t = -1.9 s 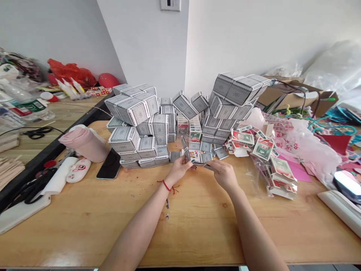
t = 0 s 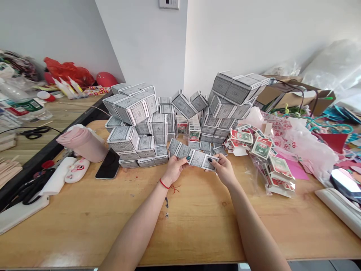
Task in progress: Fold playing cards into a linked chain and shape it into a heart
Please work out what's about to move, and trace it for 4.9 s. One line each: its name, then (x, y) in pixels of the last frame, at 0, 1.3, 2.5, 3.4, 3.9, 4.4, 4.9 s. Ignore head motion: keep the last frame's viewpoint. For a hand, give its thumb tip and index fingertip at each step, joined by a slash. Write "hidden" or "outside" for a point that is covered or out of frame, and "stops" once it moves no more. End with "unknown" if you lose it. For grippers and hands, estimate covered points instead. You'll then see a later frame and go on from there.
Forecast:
left hand: (189, 160)/(189, 155) (190, 159)/(188, 154) (191, 160)/(191, 157) (193, 160)/(195, 158) (193, 159)/(193, 156) (195, 164)/(193, 159) (191, 160)/(190, 158)
right hand: (210, 160)/(213, 161) (210, 160)/(213, 161) (211, 159)/(212, 160) (207, 162)/(209, 162) (202, 166)/(205, 166) (200, 168)/(205, 169) (206, 164)/(208, 156)

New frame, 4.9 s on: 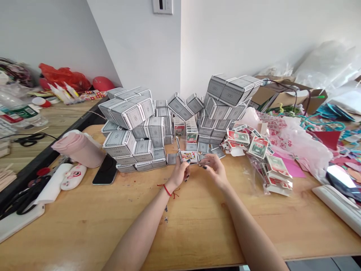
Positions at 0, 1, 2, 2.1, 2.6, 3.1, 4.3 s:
left hand: (189, 163)/(188, 161) (187, 159)/(186, 159) (183, 157)/(186, 160) (183, 157)/(186, 161) (183, 156)/(186, 161) (188, 159)/(187, 158) (194, 164)/(190, 160)
right hand: (204, 166)/(206, 158) (207, 162)/(208, 154) (213, 158)/(213, 154) (213, 158)/(213, 155) (213, 158)/(213, 155) (214, 156)/(211, 153) (211, 158)/(208, 152)

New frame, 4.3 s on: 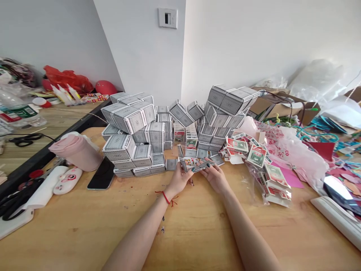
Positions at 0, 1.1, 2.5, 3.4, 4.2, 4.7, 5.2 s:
left hand: (194, 171)/(189, 167) (188, 166)/(186, 164) (181, 164)/(186, 163) (186, 164)/(186, 165) (188, 167)/(186, 165) stops
right hand: (210, 165)/(207, 159) (215, 165)/(220, 159) (210, 164)/(208, 163) (228, 159)/(228, 159) (225, 160)/(225, 155) (221, 160)/(218, 155) (218, 161)/(218, 154)

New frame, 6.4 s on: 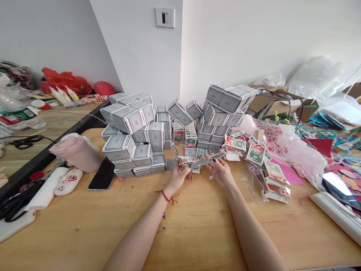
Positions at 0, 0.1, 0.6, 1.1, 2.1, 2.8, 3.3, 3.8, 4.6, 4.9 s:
right hand: (215, 160)/(213, 155) (215, 160)/(213, 155) (219, 157)/(213, 154) (218, 158)/(212, 155) (217, 159)/(212, 156) (215, 160)/(210, 157) (210, 163)/(209, 161) (208, 163)/(207, 163) stops

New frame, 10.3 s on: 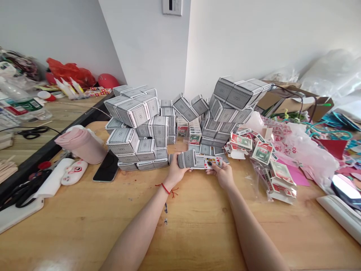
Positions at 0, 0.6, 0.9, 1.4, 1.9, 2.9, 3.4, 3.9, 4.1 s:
right hand: (210, 164)/(212, 162) (209, 165)/(210, 164) (208, 165)/(209, 164) (210, 166)/(210, 168) (209, 166)/(212, 169) (206, 164)/(207, 170) (205, 165)/(206, 167) (209, 161)/(203, 160) (209, 161)/(199, 157)

